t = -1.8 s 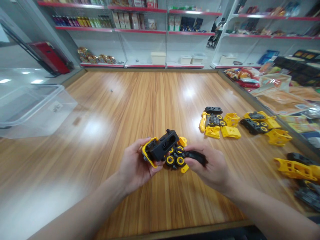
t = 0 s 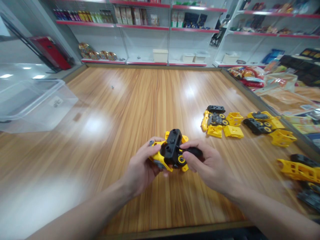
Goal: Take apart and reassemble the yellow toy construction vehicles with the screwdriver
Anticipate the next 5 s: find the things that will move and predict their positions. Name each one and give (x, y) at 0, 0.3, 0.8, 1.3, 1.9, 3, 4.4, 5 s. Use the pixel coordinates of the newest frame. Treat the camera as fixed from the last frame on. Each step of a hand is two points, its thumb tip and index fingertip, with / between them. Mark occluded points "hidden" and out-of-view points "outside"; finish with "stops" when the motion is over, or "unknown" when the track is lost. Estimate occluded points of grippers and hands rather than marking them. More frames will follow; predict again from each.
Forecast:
black screwdriver: (194, 153) (195, 150) (195, 154) hidden hidden (195, 161) (195, 158) (193, 154)
yellow toy truck cab: (158, 156) (153, 157) (155, 157) (159, 164) (163, 165) (165, 169) (161, 158) (156, 152)
black toy truck chassis: (172, 147) (168, 148) (169, 149) (174, 152) (176, 155) (181, 156) (175, 150) (168, 144)
gray toy cab roof: (151, 144) (149, 160) (149, 162) (149, 165) (153, 167) (157, 171) (152, 158) (147, 151)
left hand: (161, 147)/(166, 145) (156, 143)/(166, 147) (158, 146)/(164, 146) (166, 167)/(168, 151) (172, 169)/(170, 154) (175, 180)/(175, 148) (174, 165)/(170, 144) (168, 153)/(164, 138)
right hand: (185, 155)/(182, 149) (190, 156)/(185, 146) (185, 154)/(191, 163) (185, 150)/(187, 165) (182, 159)/(178, 167) (184, 158)/(185, 169) (183, 157)/(185, 162) (187, 151)/(188, 155)

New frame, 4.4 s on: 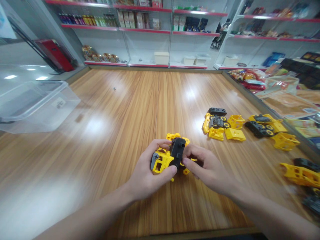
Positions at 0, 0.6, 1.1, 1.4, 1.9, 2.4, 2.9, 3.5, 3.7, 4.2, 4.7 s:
black screwdriver: (197, 161) (195, 157) (193, 157) (196, 151) (198, 158) (190, 188) (187, 183) (181, 178) (182, 180) hidden hidden
yellow toy truck cab: (162, 161) (157, 155) (157, 155) (159, 156) (165, 170) (149, 156) stops
black toy truck chassis: (177, 153) (170, 146) (170, 146) (171, 147) (184, 161) (178, 205) (179, 199) (176, 194) (176, 194) (174, 184) (174, 180)
gray toy cab roof: (154, 161) (149, 154) (149, 153) (150, 154) (156, 170) (138, 154) (140, 155) stops
left hand: (175, 169)/(172, 146) (170, 156)/(165, 140) (170, 156)/(166, 141) (171, 157)/(167, 141) (174, 183)/(179, 156) (160, 157)/(158, 142) (162, 157)/(160, 143) stops
right hand: (184, 160)/(187, 165) (188, 154)/(189, 158) (188, 154)/(183, 155) (191, 149)/(183, 146) (184, 163)/(178, 155) (185, 215)/(183, 206) (182, 190)/(181, 194) (175, 189)/(172, 180) (179, 203)/(180, 186) (179, 194)/(177, 183) (179, 189)/(176, 177)

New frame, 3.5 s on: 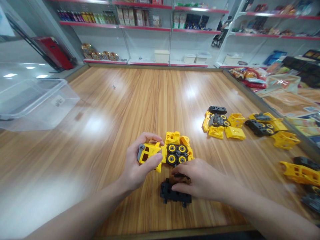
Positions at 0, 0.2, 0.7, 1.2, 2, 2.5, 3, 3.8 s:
black screwdriver: (180, 176) (182, 178) hidden hidden (200, 144) (197, 145) (197, 155) (198, 157)
yellow toy truck cab: (150, 154) (150, 154) (150, 154) (150, 154) (152, 153) (153, 150) (169, 149) (169, 157)
black toy truck chassis: (175, 192) (175, 192) (173, 182) (173, 178) stops
gray toy cab roof: (141, 153) (140, 153) (140, 153) (140, 153) (141, 151) (144, 149) (165, 148) (170, 154)
left hand: (162, 155)/(160, 142) (161, 155)/(159, 142) (161, 155)/(159, 142) (162, 155)/(160, 143) (160, 153)/(160, 143) (162, 148)/(159, 140) (175, 158)/(169, 142) (171, 162)/(175, 146)
right hand: (175, 187)/(171, 178) (178, 201)/(179, 183) (178, 192)/(176, 180) (178, 187)/(175, 175) (195, 142)/(198, 148) (192, 142)/(195, 151) (186, 154)/(183, 157) (187, 153)/(189, 163)

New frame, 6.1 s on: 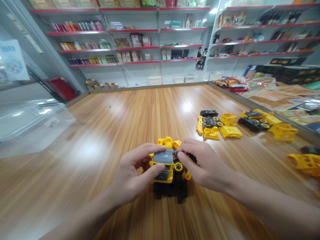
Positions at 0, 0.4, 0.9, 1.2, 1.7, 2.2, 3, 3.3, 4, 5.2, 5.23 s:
black screwdriver: (190, 157) (190, 157) (189, 156) (190, 156) (189, 157) (189, 161) (191, 154) (190, 146) (186, 152) (188, 155) (188, 155)
yellow toy truck cab: (163, 167) (162, 169) (161, 168) (160, 168) (156, 164) (165, 168) (166, 166) (156, 149) (160, 151) (162, 145) (162, 144)
gray toy cab roof: (163, 157) (162, 155) (161, 154) (160, 154) (155, 149) (166, 159) (170, 154) (174, 143) (173, 154) (171, 157) (171, 157)
gray toy cab grille insert: (162, 175) (162, 175) (161, 174) (160, 174) (156, 165) (166, 177) (166, 174) (156, 155) (161, 158) (169, 147) (169, 147)
left hand: (162, 167)/(165, 151) (163, 162)/(165, 150) (161, 161)/(164, 149) (163, 161)/(165, 150) (159, 152)/(160, 146) (166, 169)/(165, 148) (165, 168)/(164, 145) (153, 147)/(150, 134) (157, 151)/(158, 141) (162, 158)/(164, 156) (162, 158)/(163, 156)
right hand: (180, 154)/(181, 163) (179, 155)/(180, 158) (179, 153)/(180, 158) (181, 153)/(180, 155) (184, 156)/(183, 159) (171, 166)/(169, 155) (173, 156)/(173, 152) (176, 146)/(178, 147) (176, 152)/(175, 148) (178, 153)/(182, 164) (178, 153)/(183, 165)

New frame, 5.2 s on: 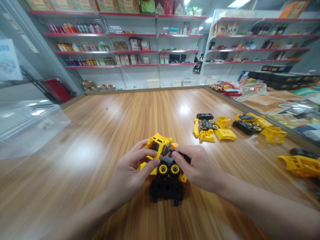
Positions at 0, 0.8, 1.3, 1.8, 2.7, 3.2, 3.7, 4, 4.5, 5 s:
black screwdriver: (184, 157) (184, 158) (185, 168) (186, 159) (184, 167) (184, 167) (183, 166) (185, 161) (185, 162) (185, 166)
yellow toy truck cab: (159, 147) (159, 147) (159, 146) (159, 152) (157, 159) (155, 160) (156, 159) (154, 160) (154, 161) (155, 164)
gray toy cab grille insert: (166, 149) (166, 150) (165, 149) (168, 156) (167, 160) (166, 161) (166, 161) stops
left hand: (158, 160)/(160, 159) (158, 162)/(160, 159) (157, 163)/(161, 159) (160, 166)/(164, 163) (161, 170)/(160, 164) (160, 171)/(158, 164) (161, 170)/(158, 162) (160, 170)/(161, 146) (161, 167)/(159, 150) (158, 161)/(159, 154)
right hand: (174, 155)/(179, 167) (173, 155)/(178, 168) (173, 152)/(173, 168) (174, 157)/(179, 171) (171, 164)/(173, 179) (171, 166)/(176, 176) (172, 166)/(177, 175) (173, 160)/(174, 168) (170, 159)/(173, 169) (172, 162)/(180, 176)

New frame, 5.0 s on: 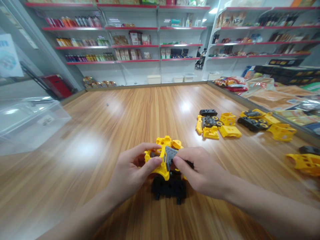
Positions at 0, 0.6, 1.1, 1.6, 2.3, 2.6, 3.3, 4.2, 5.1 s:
yellow toy truck cab: (158, 161) (158, 165) (158, 162) (159, 159) (158, 160) (158, 159) (156, 157) (154, 153) (167, 152)
left hand: (161, 159)/(161, 151) (162, 165)/(163, 154) (161, 158)/(161, 151) (157, 154)/(160, 148) (157, 155)/(161, 149) (158, 153)/(160, 148) (154, 151)/(158, 146) (152, 147)/(155, 146) (163, 162)/(168, 169)
right hand: (175, 160)/(183, 174) (175, 170)/(184, 181) (177, 167)/(180, 174) (179, 162)/(176, 163) (175, 163)/(176, 170) (175, 163)/(172, 166) (176, 163)/(173, 167) (177, 164)/(178, 170) (174, 160)/(176, 165)

